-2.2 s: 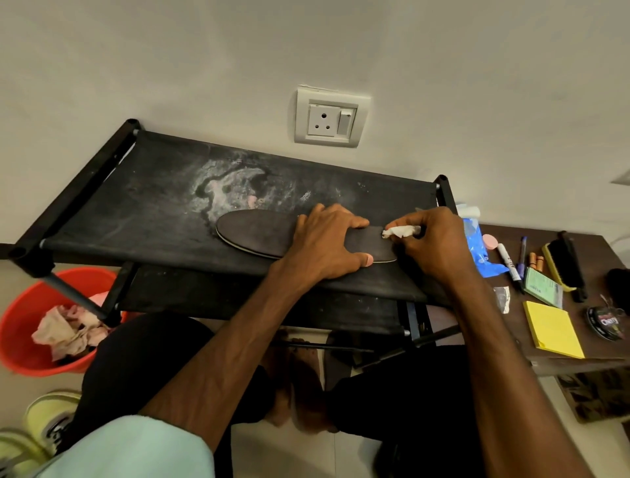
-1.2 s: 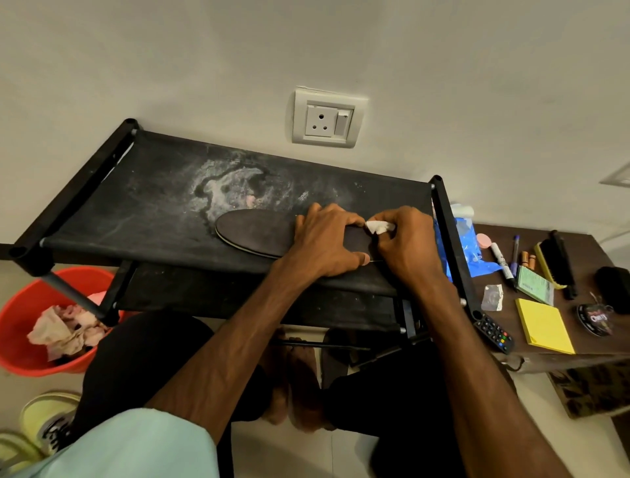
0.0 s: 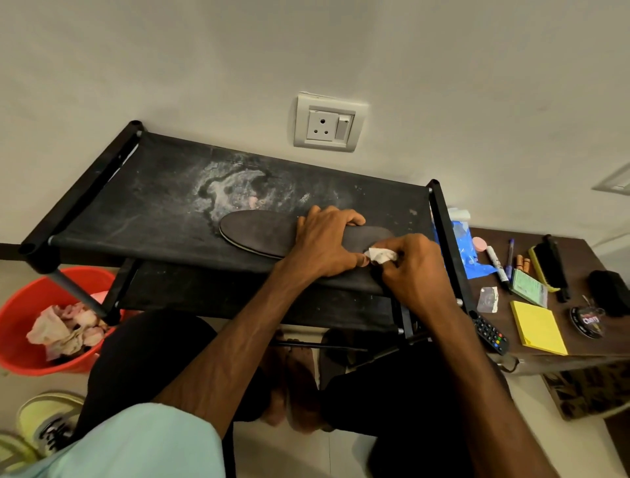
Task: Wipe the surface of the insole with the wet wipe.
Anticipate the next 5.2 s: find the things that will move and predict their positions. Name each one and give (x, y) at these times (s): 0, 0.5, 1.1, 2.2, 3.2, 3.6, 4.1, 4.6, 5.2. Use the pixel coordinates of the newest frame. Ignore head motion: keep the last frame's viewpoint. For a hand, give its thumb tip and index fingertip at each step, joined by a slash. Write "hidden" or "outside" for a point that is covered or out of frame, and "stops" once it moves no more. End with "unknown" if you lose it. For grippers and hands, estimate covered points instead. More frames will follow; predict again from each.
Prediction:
crumpled white wet wipe: (381, 255) (379, 256) (364, 221) (363, 247) (345, 233) (340, 241) (346, 250) (360, 252) (353, 221)
left hand: (368, 259)/(363, 218) (338, 256)/(331, 217) (335, 255)/(329, 217) (337, 255)/(330, 217) (339, 258)/(330, 218) (336, 260)/(326, 222) (308, 259)/(300, 208) (323, 264)/(311, 212) (323, 264)/(312, 215)
right hand: (379, 256)/(373, 253) (378, 257)/(369, 250) (368, 223)/(357, 214) (362, 249)/(354, 243) (348, 238)/(336, 231) (339, 245)/(329, 240) (342, 250)/(334, 248) (357, 253)/(348, 249) (355, 223)/(345, 216)

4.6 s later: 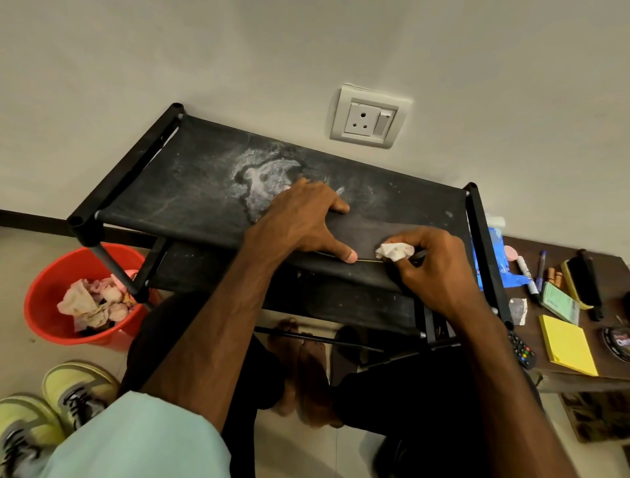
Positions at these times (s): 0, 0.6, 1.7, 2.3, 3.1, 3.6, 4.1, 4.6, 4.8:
crumpled white wet wipe: (395, 251) (387, 220) (369, 222) (372, 246) (355, 207) (353, 245) (344, 216) (339, 236) (342, 253)
left hand: (358, 261)/(346, 207) (357, 260)/(346, 210) (357, 259)/(346, 209) (349, 251)/(342, 201) (322, 245)/(319, 201) stops
right hand: (391, 252)/(382, 247) (390, 221)/(379, 214) (374, 228)/(361, 220) (369, 249)/(359, 241) (357, 213)/(351, 208) (349, 243)/(342, 241) (344, 219)/(336, 215) (338, 236)/(327, 231) (341, 256)/(325, 249)

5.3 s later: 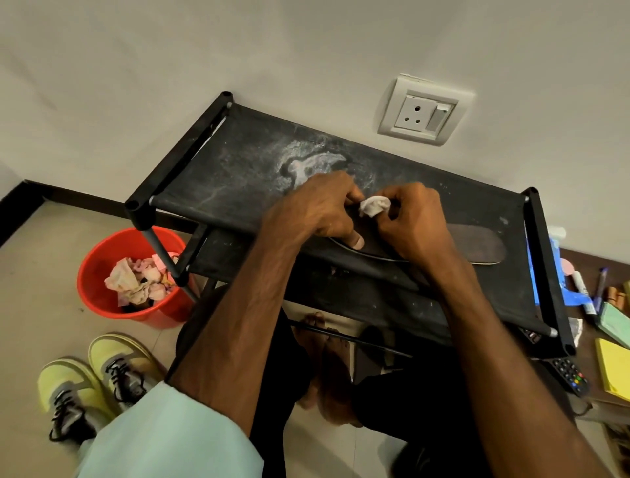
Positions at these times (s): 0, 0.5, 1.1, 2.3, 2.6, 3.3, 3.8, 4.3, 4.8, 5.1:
plain dark grey insole: (409, 237) (409, 237) (416, 235) (421, 214) stops
crumpled white wet wipe: (374, 206) (369, 196) (367, 214) (366, 204) (366, 200) (361, 203) (347, 230) (384, 245) (387, 244) (402, 250)
left hand: (365, 242)/(365, 200) (344, 234)/(321, 186) (347, 244)/(328, 186) (351, 242)/(334, 194) (354, 241)/(336, 195) (354, 242)/(334, 198) (351, 241)/(346, 202) (345, 240)/(346, 206) (338, 221)/(347, 204) (346, 223)/(346, 201)
right hand: (379, 210)/(367, 205) (376, 200)/(363, 194) (370, 214)/(356, 209) (371, 207)/(357, 198) (370, 203)/(361, 198) (366, 204)/(358, 201) (351, 235)/(330, 225) (393, 241)/(365, 237) (394, 246)/(368, 243) (413, 252)/(384, 251)

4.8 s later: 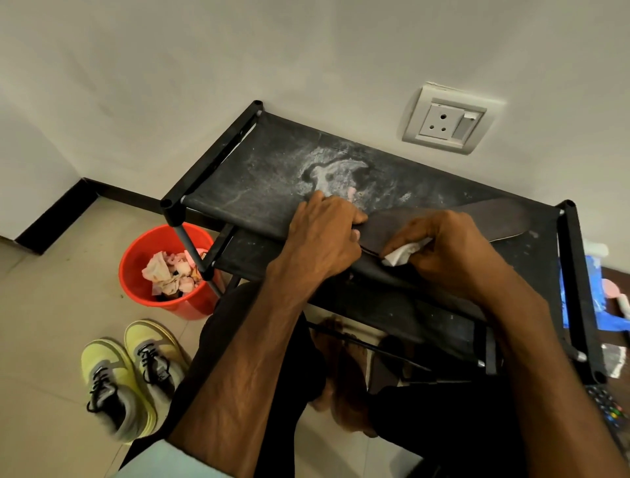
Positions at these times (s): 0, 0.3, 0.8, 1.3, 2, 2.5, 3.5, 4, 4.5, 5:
crumpled white wet wipe: (404, 253) (419, 260) (419, 229) (413, 235) (420, 234) (407, 249) (383, 229) (393, 215) (405, 220) (482, 222)
left hand: (356, 228)/(367, 212) (364, 230)/(366, 209) (365, 230)/(367, 208) (365, 230)/(368, 207) (365, 231)/(367, 208) (364, 231)/(367, 207) (361, 233)/(366, 214) (363, 235)/(363, 210) (362, 236)/(363, 212) (386, 257)/(362, 213)
right hand: (411, 255)/(384, 251) (430, 263)/(400, 260) (417, 236)/(413, 220) (425, 241)/(410, 227) (412, 235)/(408, 221) (401, 250)/(393, 242) (375, 230)/(370, 227) (383, 214)/(381, 212) (393, 218)/(392, 216) (468, 215)/(471, 219)

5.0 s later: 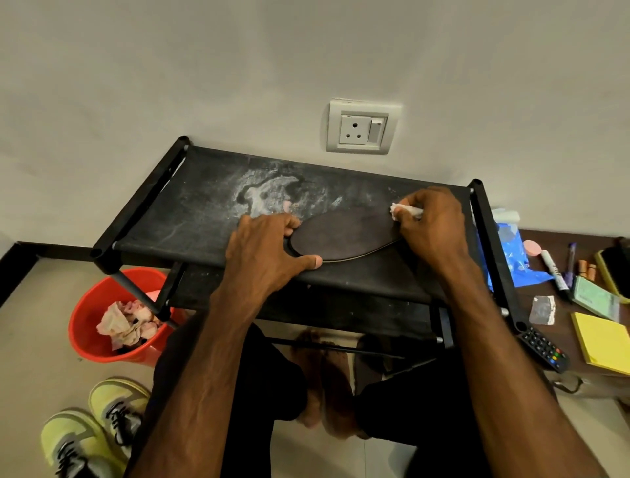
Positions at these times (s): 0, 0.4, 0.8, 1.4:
plain dark grey insole: (374, 228) (377, 223) (366, 198) (341, 216)
crumpled white wet wipe: (406, 211) (408, 211) (394, 208) (375, 240)
left hand: (324, 259)/(298, 223) (324, 263)/(306, 220) (294, 202)/(284, 185) (328, 252)/(324, 242)
right hand: (392, 207)/(397, 209) (398, 206)/(400, 209) (380, 207)/(383, 201) (371, 233)/(370, 227)

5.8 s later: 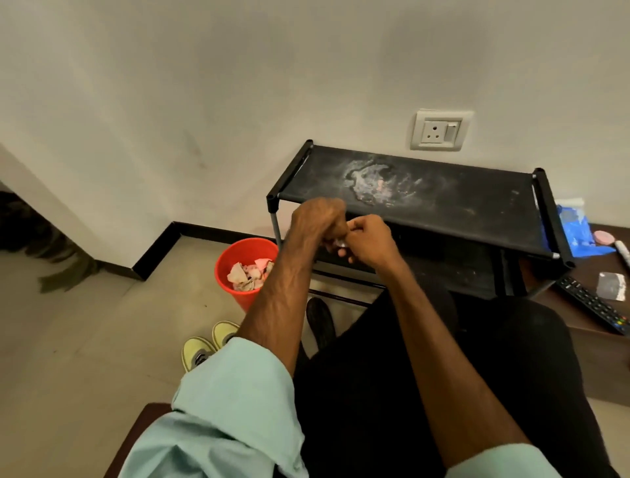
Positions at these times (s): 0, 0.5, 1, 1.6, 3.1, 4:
crumpled white wet wipe: (341, 242) (334, 281) (329, 307) (337, 327) (307, 304) (451, 124)
black patterned insole: (321, 325) (321, 325) (321, 325) (321, 325) (283, 308) (429, 103)
right hand: (341, 236)/(335, 244) (339, 297)/(343, 298) (327, 303)/(332, 299) (330, 317)/(340, 321) (299, 307)/(301, 310) (449, 121)/(451, 117)

